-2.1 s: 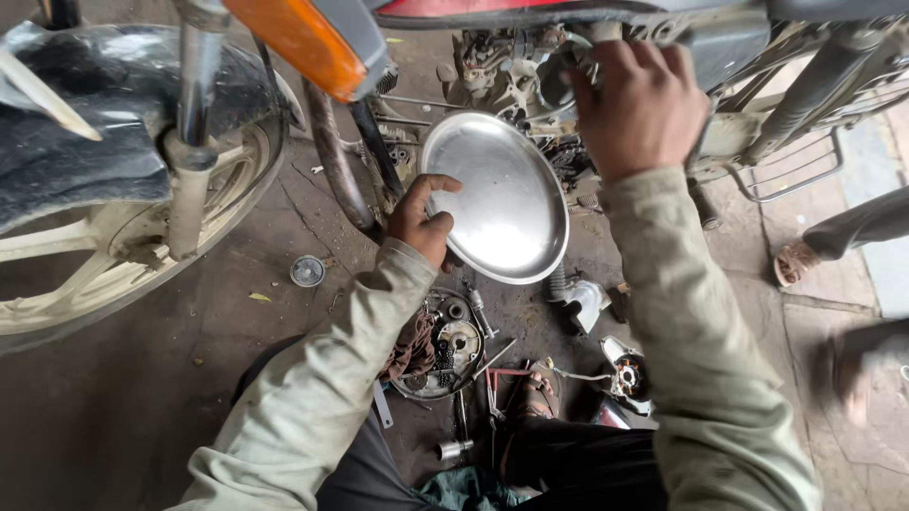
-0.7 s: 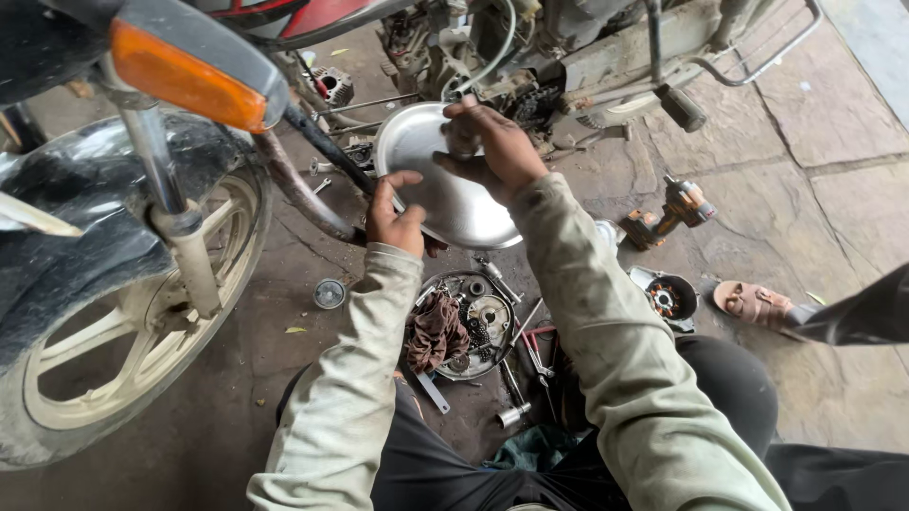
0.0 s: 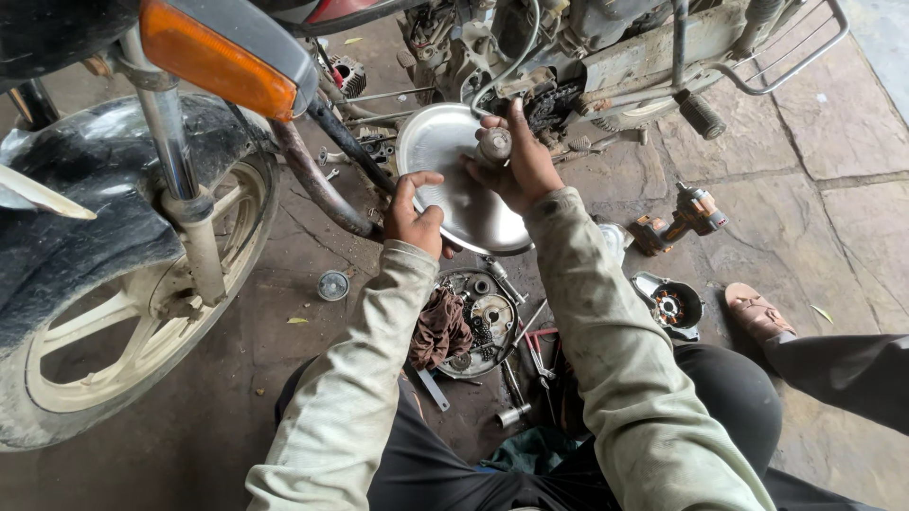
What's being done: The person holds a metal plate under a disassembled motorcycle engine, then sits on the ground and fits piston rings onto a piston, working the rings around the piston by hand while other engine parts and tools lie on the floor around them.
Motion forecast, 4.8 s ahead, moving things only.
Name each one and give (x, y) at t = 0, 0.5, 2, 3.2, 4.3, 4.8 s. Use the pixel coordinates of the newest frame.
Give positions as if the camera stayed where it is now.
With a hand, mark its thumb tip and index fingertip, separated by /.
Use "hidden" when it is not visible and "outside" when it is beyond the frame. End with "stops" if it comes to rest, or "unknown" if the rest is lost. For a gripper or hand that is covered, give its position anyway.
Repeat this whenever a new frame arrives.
round steel plate: (466, 179) (488, 180) (463, 189) (487, 166) (491, 161) (495, 162)
metal piston: (493, 143) (497, 138) (472, 145) (492, 121) (494, 106) (498, 113)
left hand: (435, 212)/(438, 178) (462, 211)/(464, 183) (441, 225)/(441, 195) (455, 204)/(456, 172) stops
right hand: (519, 104)/(488, 123) (519, 88)/(487, 120) (473, 133)/(466, 117) (484, 91)/(480, 79) (493, 82)/(481, 64) (494, 80)/(478, 48)

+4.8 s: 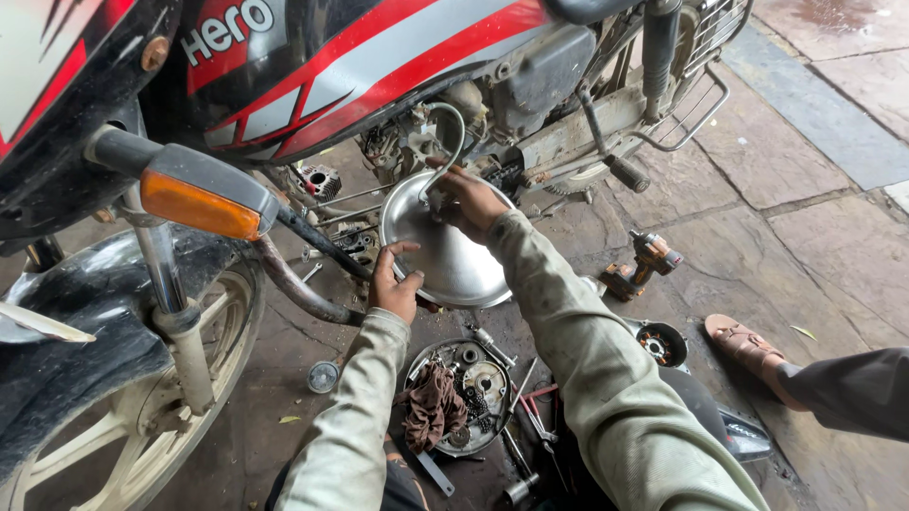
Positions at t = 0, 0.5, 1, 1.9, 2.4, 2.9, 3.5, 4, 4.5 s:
right hand: (432, 174)/(417, 152) (445, 157)/(430, 154) (438, 168)/(427, 165) (446, 164)/(440, 167) (448, 170)/(445, 162) (437, 168)/(438, 162) (447, 156)/(441, 165) (438, 179)/(434, 170) (431, 179)/(432, 163)

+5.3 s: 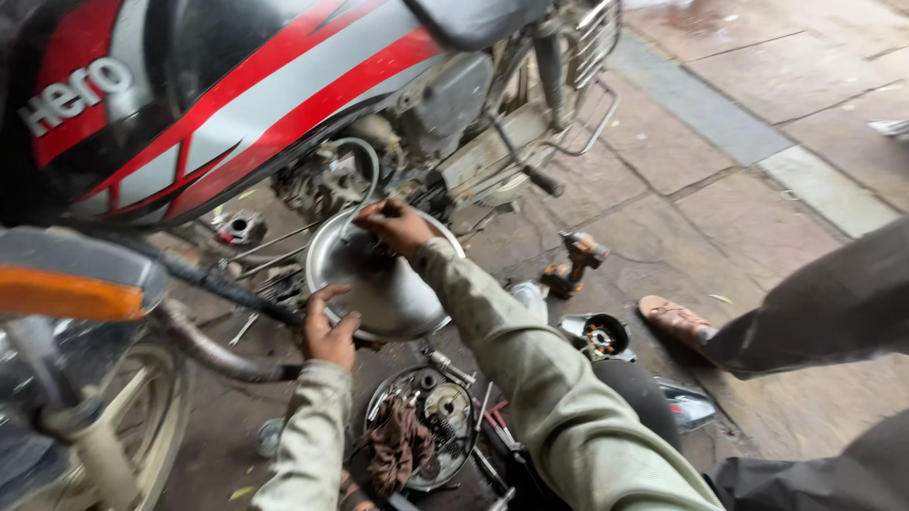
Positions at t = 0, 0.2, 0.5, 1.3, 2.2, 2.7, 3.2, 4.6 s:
right hand: (352, 209)/(357, 208) (363, 209)/(356, 213) (364, 206)/(348, 207) (362, 213)/(350, 201) (357, 223)/(354, 195) (359, 223)/(348, 191) (364, 223)/(353, 198) (367, 216)/(363, 211)

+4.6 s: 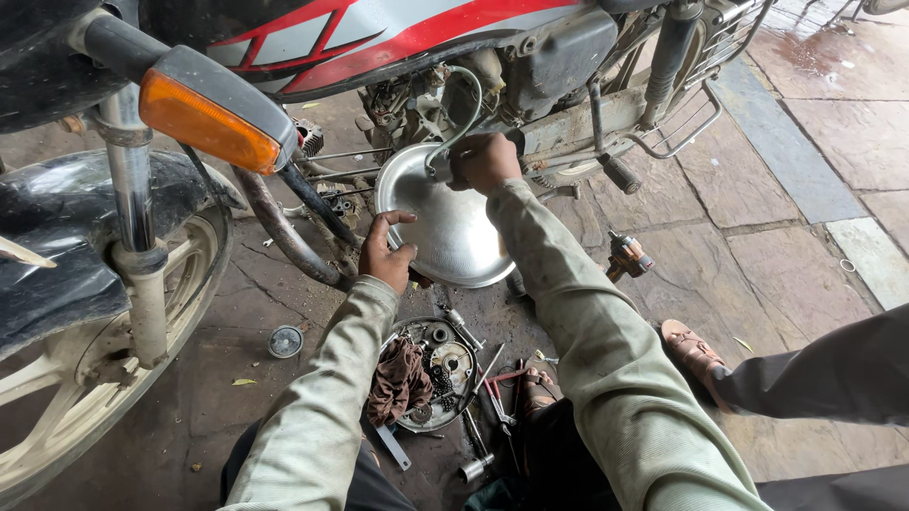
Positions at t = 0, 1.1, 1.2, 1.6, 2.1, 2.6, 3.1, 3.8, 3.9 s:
right hand: (450, 156)/(448, 150) (439, 160)/(438, 142) (448, 139)/(439, 133) (442, 152)/(438, 139) (447, 150)/(444, 144) (446, 146)/(440, 141) (434, 162)/(441, 137) (446, 136)/(439, 130) (440, 146)/(435, 125)

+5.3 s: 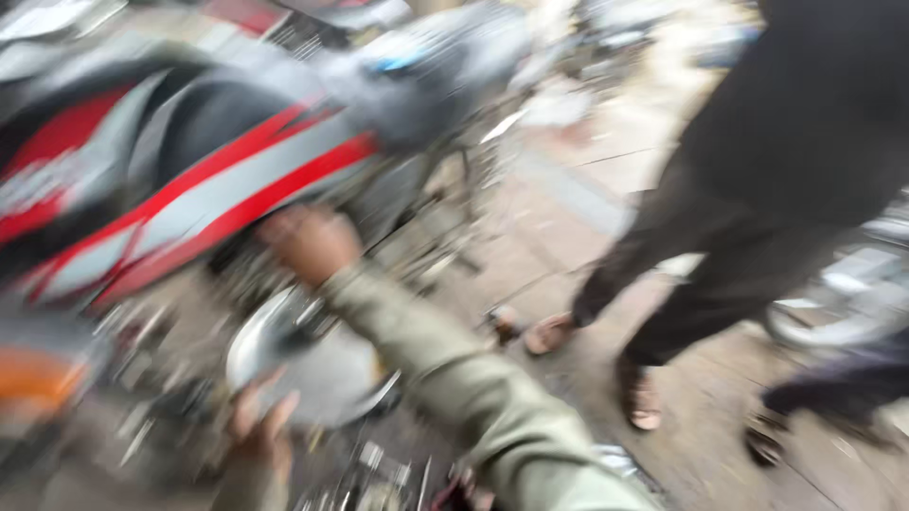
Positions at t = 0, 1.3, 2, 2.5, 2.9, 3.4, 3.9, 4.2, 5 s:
round steel plate: (313, 358) (335, 362) (444, 449) (401, 477) outside outside outside outside outside
brown cloth rag: outside outside outside outside outside outside (330, 495) (356, 436) outside
left hand: (292, 389)/(279, 363) (300, 421)/(287, 396) outside/(406, 502) outside outside outside outside outside outside
right hand: (268, 248)/(254, 223) (403, 330)/(406, 327) (529, 369)/(533, 367) (462, 360)/(462, 350) (360, 460)/(357, 442) outside (365, 437)/(367, 440) (363, 400)/(354, 402) outside

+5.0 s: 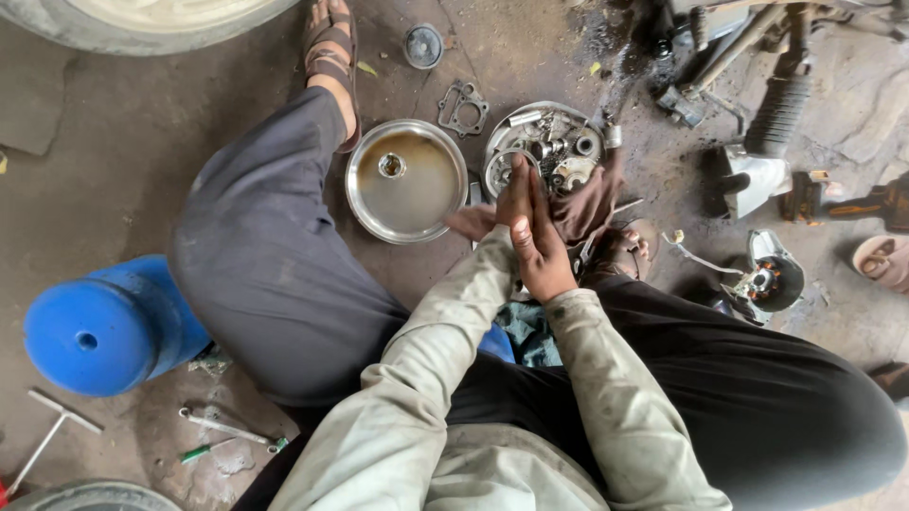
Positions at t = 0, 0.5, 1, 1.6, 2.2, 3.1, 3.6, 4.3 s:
metal piston: (391, 166) (391, 166) (398, 171) (554, 134) (433, 140) (445, 135) (769, 116) (578, 64)
brown cloth rag: (568, 210) (534, 210) (557, 211) (557, 211) (557, 211) (557, 211) (557, 211) (548, 211)
left hand: (526, 152)/(549, 171) (479, 167)/(468, 160) (413, 186)/(412, 157) (540, 129)/(533, 115) (433, 132)/(430, 123) (455, 122)/(455, 112) (746, 146)/(743, 139) (596, 75)/(589, 80)
right hand: (509, 224)/(534, 171) (591, 190)/(601, 183) (533, 208)/(534, 194) (558, 209)/(564, 204) (612, 223)/(626, 228) (638, 123)/(650, 110) (830, 173)/(850, 156) (517, 234)/(532, 202)

